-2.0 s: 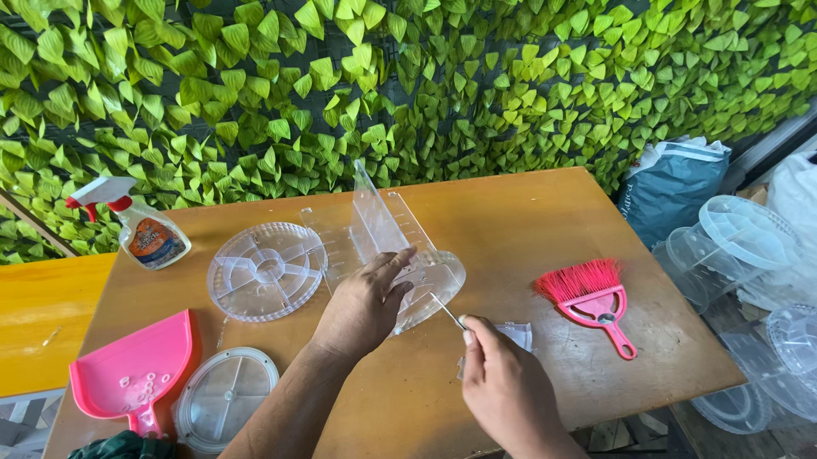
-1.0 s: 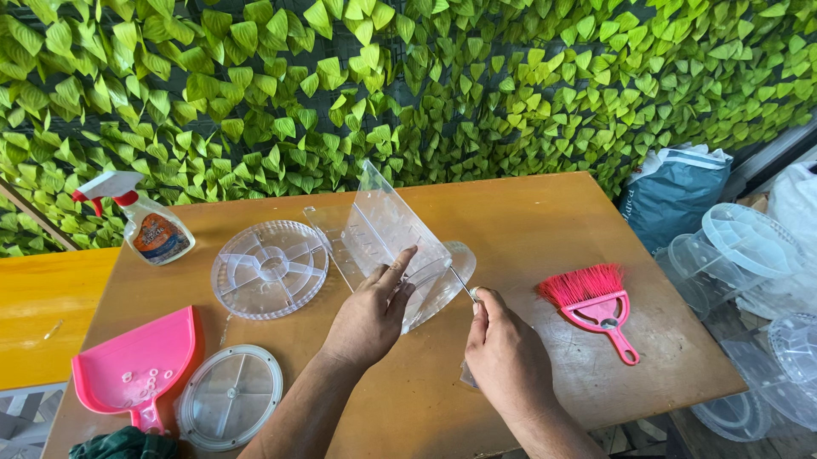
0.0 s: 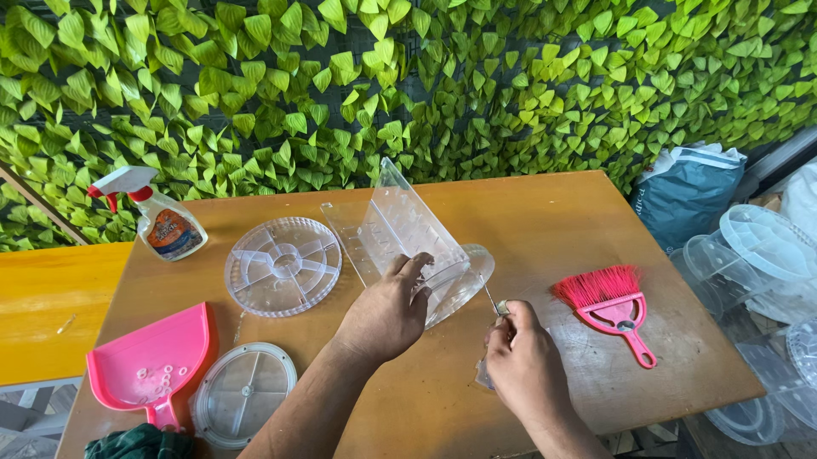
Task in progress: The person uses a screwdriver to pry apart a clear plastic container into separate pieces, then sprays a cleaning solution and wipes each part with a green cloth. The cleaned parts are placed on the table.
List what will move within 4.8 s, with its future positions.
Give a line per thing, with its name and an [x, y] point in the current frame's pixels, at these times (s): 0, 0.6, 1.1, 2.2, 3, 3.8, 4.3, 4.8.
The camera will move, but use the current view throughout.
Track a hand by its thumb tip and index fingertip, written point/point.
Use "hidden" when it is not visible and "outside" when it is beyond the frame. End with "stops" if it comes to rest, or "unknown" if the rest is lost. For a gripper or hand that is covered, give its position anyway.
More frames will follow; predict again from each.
clear plastic divider assembly with round base: [411, 246] [406, 250] [409, 250] [406, 252] [406, 258] stops
thin screwdriver with yellow handle: [499, 314] [484, 308] [491, 306] [464, 323] [421, 366] [417, 355] [416, 355] [415, 364]
left hand: [422, 295]/[423, 257] [442, 291]/[444, 239] [443, 289]/[447, 244] [444, 290]/[447, 241] [407, 314]/[403, 281] [376, 346]/[370, 323] [382, 351]/[373, 327] [381, 347]/[384, 330]
right hand: [500, 325]/[504, 308] [484, 322]/[492, 301] [490, 313]/[491, 289] [462, 317]/[456, 308] [420, 376]/[423, 367] [421, 359]/[421, 358] [424, 358]/[424, 358] [415, 368]/[413, 369]

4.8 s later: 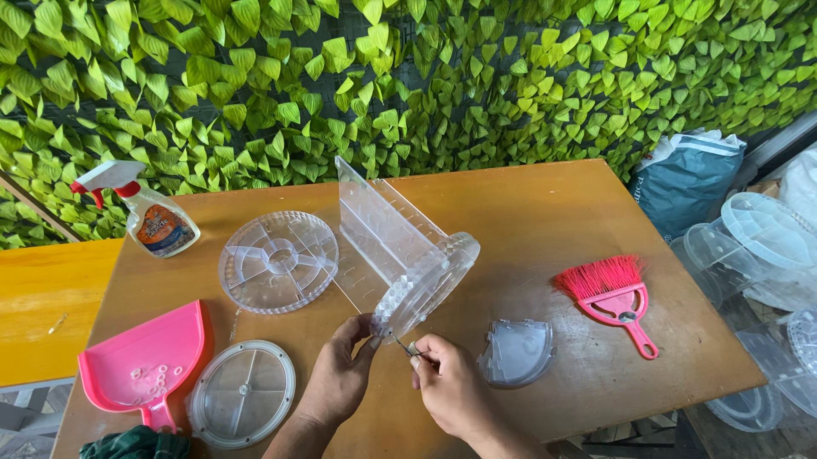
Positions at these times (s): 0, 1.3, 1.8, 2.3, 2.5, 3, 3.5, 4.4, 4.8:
thin screwdriver with yellow handle: [414, 356] [412, 346] [408, 334] [407, 334] [402, 340] [404, 337] [405, 347] [405, 334] [404, 332]
left hand: [379, 339]/[381, 322] [382, 336]/[384, 319] [378, 338]/[370, 302] [376, 337]/[371, 302] [374, 335]/[372, 306] [378, 333]/[375, 309] [377, 338]/[372, 312] [376, 337]/[373, 307] [371, 341]/[371, 315]
right hand: [413, 359]/[411, 360] [405, 338]/[416, 377] [418, 341]/[411, 343] [409, 336]/[419, 348] [398, 338]/[406, 369] [408, 334]/[403, 365] [402, 317]/[411, 364] [405, 336]/[423, 370] [410, 339]/[426, 353]

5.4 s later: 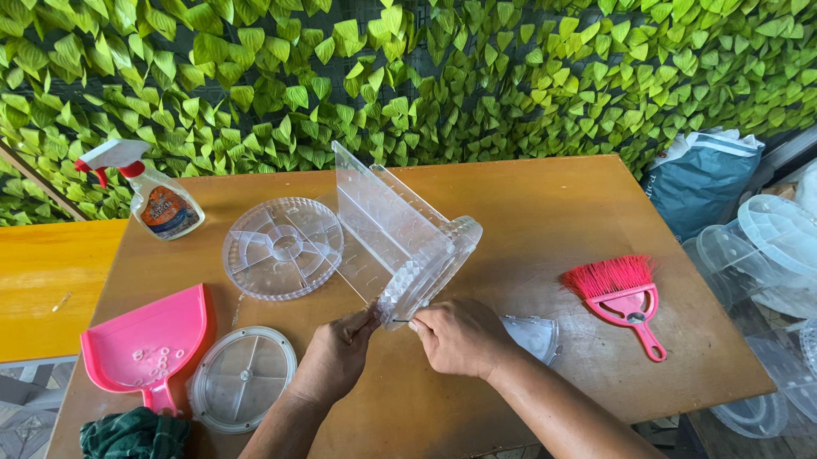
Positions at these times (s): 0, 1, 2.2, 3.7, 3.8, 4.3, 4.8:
clear plastic divider assembly with round base: [400, 237] [402, 234] [401, 238] [409, 214] [407, 213] [407, 214] [421, 211]
thin screwdriver with yellow handle: [411, 321] [404, 325] [423, 329] [441, 198] [441, 197] [449, 199] [469, 199]
left hand: [373, 324]/[379, 308] [371, 326]/[377, 308] [377, 332]/[365, 282] [149, 351]/[140, 356] [149, 353]/[141, 358] [138, 352]/[136, 353] [216, 353]/[212, 332]
right hand: [419, 324]/[420, 332] [397, 316]/[425, 354] [421, 329]/[448, 367] [431, 238]/[449, 201] [430, 237]/[450, 198] [451, 232]/[452, 197] [457, 232]/[460, 194]

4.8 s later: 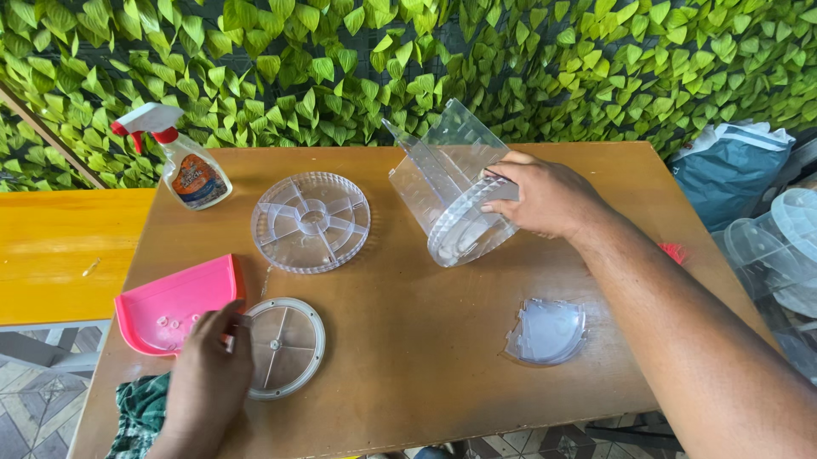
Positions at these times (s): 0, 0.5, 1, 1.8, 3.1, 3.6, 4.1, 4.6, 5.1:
clear plastic divider assembly with round base: [451, 189] [433, 211] [421, 222] [447, 231] [454, 227] [453, 228] [444, 226] [449, 225] [454, 223]
thin screwdriver with yellow handle: [500, 177] [477, 201] [531, 207] [546, 286] [506, 306] [506, 301] [485, 309] [485, 301] [490, 299]
left hand: [245, 323]/[240, 303] [404, 315]/[382, 277] [393, 290]/[377, 261] [430, 294]/[426, 274] [469, 299]/[456, 271] [467, 303]/[454, 274] [469, 299]/[456, 270] [473, 298]/[461, 270] [470, 301]/[463, 272]
right hand: [487, 210]/[490, 172] [468, 224]/[466, 195] [504, 218]/[498, 197] [547, 295]/[542, 302] [521, 313]/[518, 321] [528, 318]/[530, 323] [489, 320]/[480, 321] [485, 285]/[491, 329] [486, 294]/[494, 322]

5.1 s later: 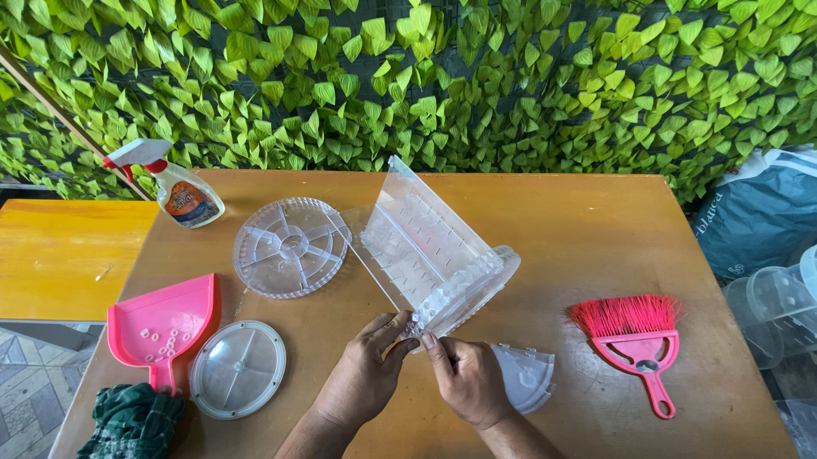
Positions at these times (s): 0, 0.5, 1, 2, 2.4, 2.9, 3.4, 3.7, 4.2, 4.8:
thin screwdriver with yellow handle: [434, 344] [451, 337] [476, 327] [394, 400] [380, 422] [425, 414] [425, 408] [442, 386] [440, 352] [435, 349]
left hand: [407, 347]/[408, 314] [407, 350]/[404, 315] [423, 333]/[418, 299] [386, 386]/[409, 398] [364, 410]/[373, 416] [181, 328]/[183, 327] [189, 324]/[192, 326] [192, 323]/[187, 312] [417, 354]/[397, 312] [414, 343]/[421, 325]
right hand: [428, 340]/[437, 368] [446, 335]/[467, 362] [472, 321]/[483, 363] [397, 402]/[433, 433] [384, 426]/[434, 444] [425, 418]/[453, 442] [423, 411]/[452, 442] [443, 403]/[448, 401] [442, 358]/[451, 370] [436, 355]/[446, 370]

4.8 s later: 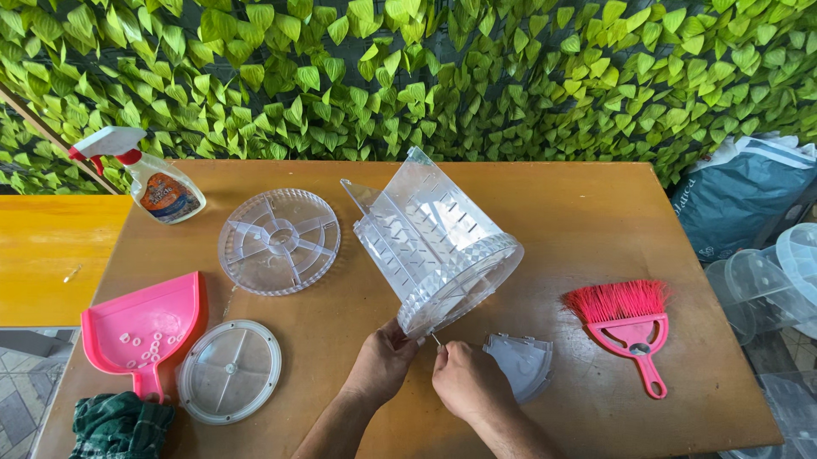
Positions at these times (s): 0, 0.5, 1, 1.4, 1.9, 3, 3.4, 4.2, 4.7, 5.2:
clear plastic divider assembly with round base: [435, 246] [433, 246] [436, 245] [440, 248] [456, 252] [473, 254] [473, 252] [479, 250] [477, 248] [485, 247]
thin screwdriver with yellow handle: [439, 344] [428, 345] [427, 346] [429, 346] [446, 346] [477, 394] [444, 352] [456, 346] [440, 402] [457, 408]
left hand: [418, 339]/[424, 320] [409, 339]/[414, 323] [408, 339]/[414, 326] [416, 344]/[421, 324] [409, 342]/[405, 321] [432, 353]/[427, 309] [428, 349]/[426, 308] [436, 345]/[435, 305] [437, 347]/[434, 307] [433, 363]/[440, 311]
right hand: [442, 350]/[451, 365] [433, 354]/[433, 368] [428, 343]/[433, 369] [424, 336]/[441, 374] [444, 341]/[447, 371] [453, 354]/[463, 385] [445, 371]/[439, 355] [455, 338]/[455, 379] [458, 346]/[448, 389] [452, 345]/[459, 397]

